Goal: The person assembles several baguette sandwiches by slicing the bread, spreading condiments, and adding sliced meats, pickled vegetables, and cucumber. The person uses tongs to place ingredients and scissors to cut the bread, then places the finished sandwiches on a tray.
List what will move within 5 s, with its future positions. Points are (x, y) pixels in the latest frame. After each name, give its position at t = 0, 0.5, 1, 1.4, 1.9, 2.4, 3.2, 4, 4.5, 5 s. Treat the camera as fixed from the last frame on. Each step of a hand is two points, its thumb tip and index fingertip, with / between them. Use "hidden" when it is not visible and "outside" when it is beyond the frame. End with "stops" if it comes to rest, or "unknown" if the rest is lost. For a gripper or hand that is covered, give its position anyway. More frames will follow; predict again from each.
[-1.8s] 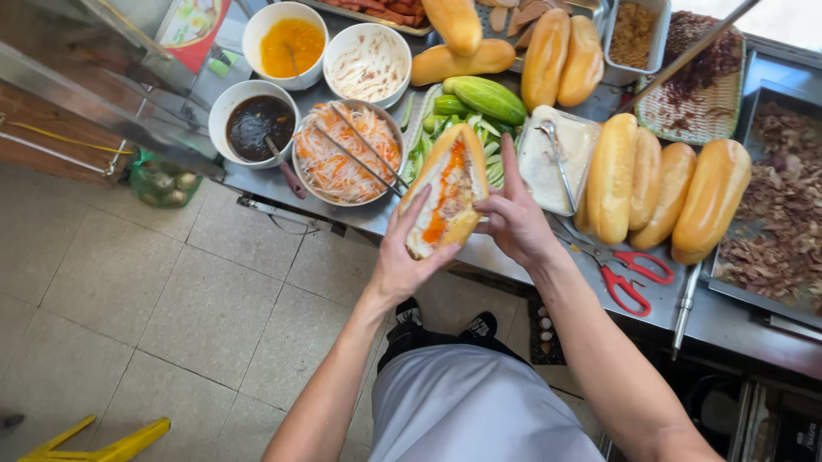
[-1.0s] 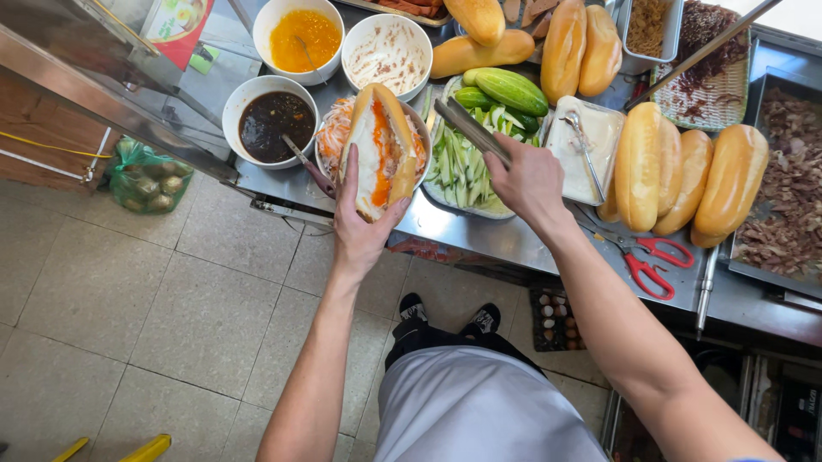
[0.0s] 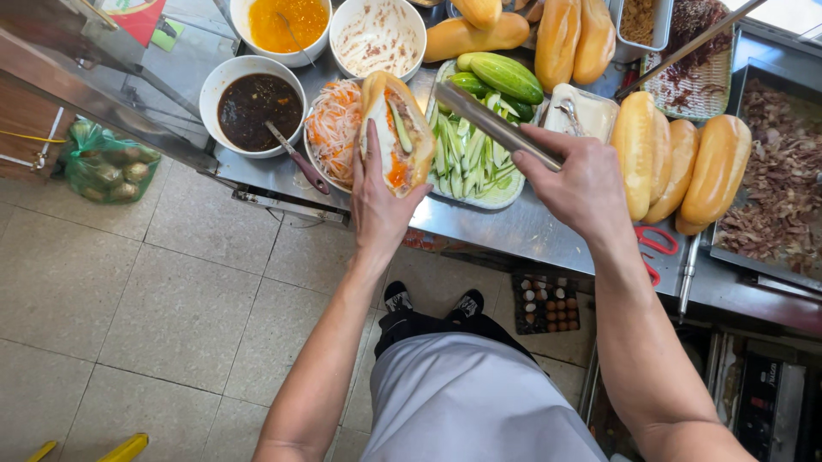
split baguette sandwich: (394, 133) (408, 134) (494, 67) (487, 32) (499, 16) (470, 14) (471, 13) (459, 4) (463, 2) (444, 14)
metal tongs: (498, 126) (549, 152) (638, 38) outside outside outside outside outside outside outside
cucumber strip: (399, 128) (413, 128) (502, 59) (496, 24) (508, 16) (480, 14) (481, 13) hidden hidden hidden
brown pork roll slice: hidden hidden hidden hidden hidden hidden outside (460, 22) (465, 22) (449, 63)
left hand: (431, 189)/(364, 119) (442, 195)/(375, 120) (525, 130)/(456, 55) (508, 86)/(451, 22) (518, 76)/outside (495, 73)/outside (497, 70)/outside (490, 58)/outside (490, 62)/outside (469, 84)/outside
right hand: (509, 159)/(516, 133) (563, 179)/(563, 152) (623, 80)/(638, 52) (555, 9)/outside (584, 43)/(586, 19) (571, 1)/outside (595, 28)/(600, 13) (623, 11)/outside outside (576, 36)/(562, 14)

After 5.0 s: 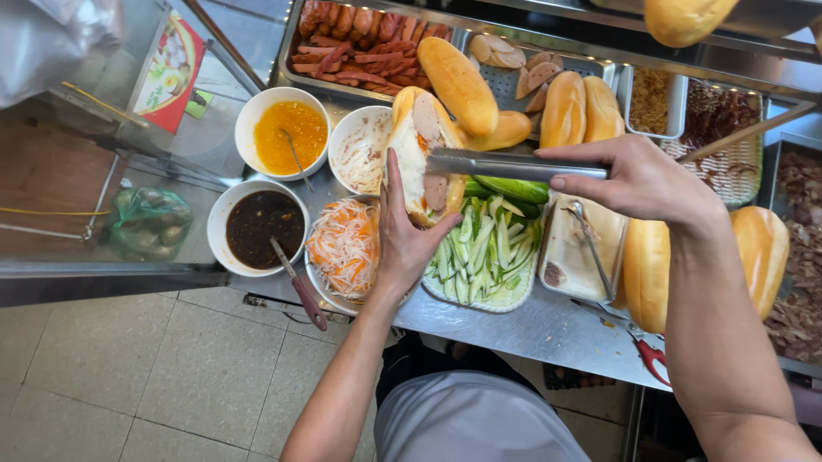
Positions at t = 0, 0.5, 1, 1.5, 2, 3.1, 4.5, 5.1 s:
split baguette sandwich: (424, 155) (311, 171) (420, 154) (799, 280) outside outside outside outside
metal tongs: (516, 166) (391, 85) (510, 208) outside outside outside outside outside
pale pork roll slice: (426, 119) (294, 132) (418, 107) outside outside outside outside outside
brown pork roll slice: (435, 187) (338, 186) (440, 183) (751, 295) (810, 327) outside hidden hidden
red sausage strip: hidden (355, 81) (426, 151) (789, 279) outside outside hidden hidden
portion of shredded grilled meat: hidden hidden hidden (782, 267) (782, 267) outside (782, 296) (780, 295)
left hand: (454, 217)/(379, 148) (366, 222)/(263, 180) (472, 217)/(380, 156) (789, 361)/(747, 251) outside/(814, 285) outside outside outside
right hand: (562, 181)/(548, 152) (412, 100)/(405, 77) (544, 246)/(555, 204) outside outside outside outside outside

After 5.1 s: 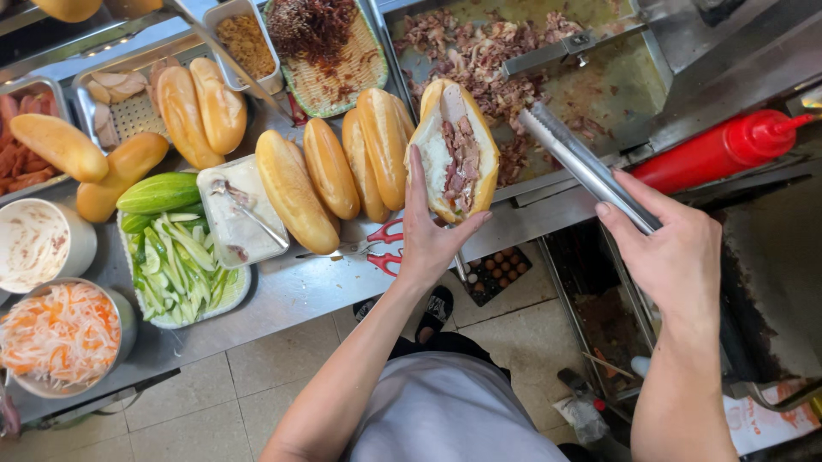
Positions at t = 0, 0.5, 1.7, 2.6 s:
split baguette sandwich: (452, 150) (275, 228) outside outside
metal tongs: (588, 168) (352, 202) outside outside
pale pork roll slice: (452, 104) hidden outside hidden
portion of shredded grilled meat: (460, 157) (346, 195) (24, 182) (101, 188)
left hand: (487, 217)/(406, 145) (339, 284)/(217, 233) outside outside
right hand: (602, 208)/(621, 169) (396, 247)/(388, 196) outside outside

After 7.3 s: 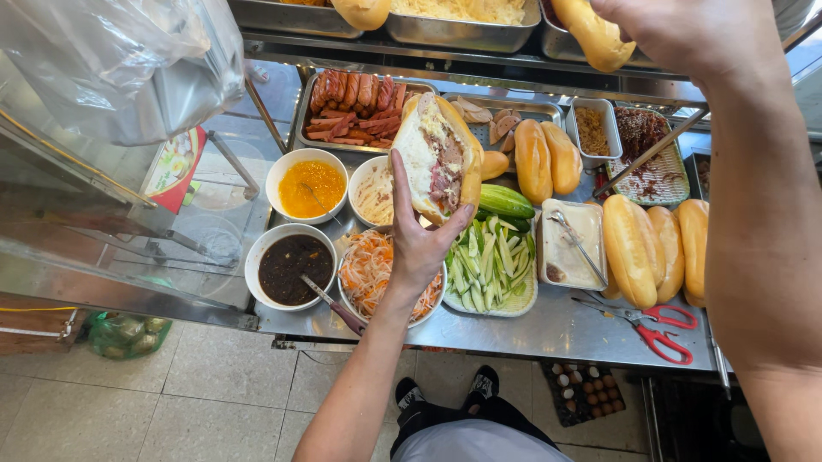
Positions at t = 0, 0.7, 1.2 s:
split baguette sandwich: (437, 159) (452, 182) (468, 235)
metal tongs: hidden (566, 226) (571, 250)
portion of shredded grilled meat: (444, 173) (459, 207) (479, 262)
tuft of pale meat floss: (437, 131) (453, 161) (467, 213)
left hand: (469, 208)/(393, 150) (488, 232)/(408, 178) (512, 280)/(432, 242)

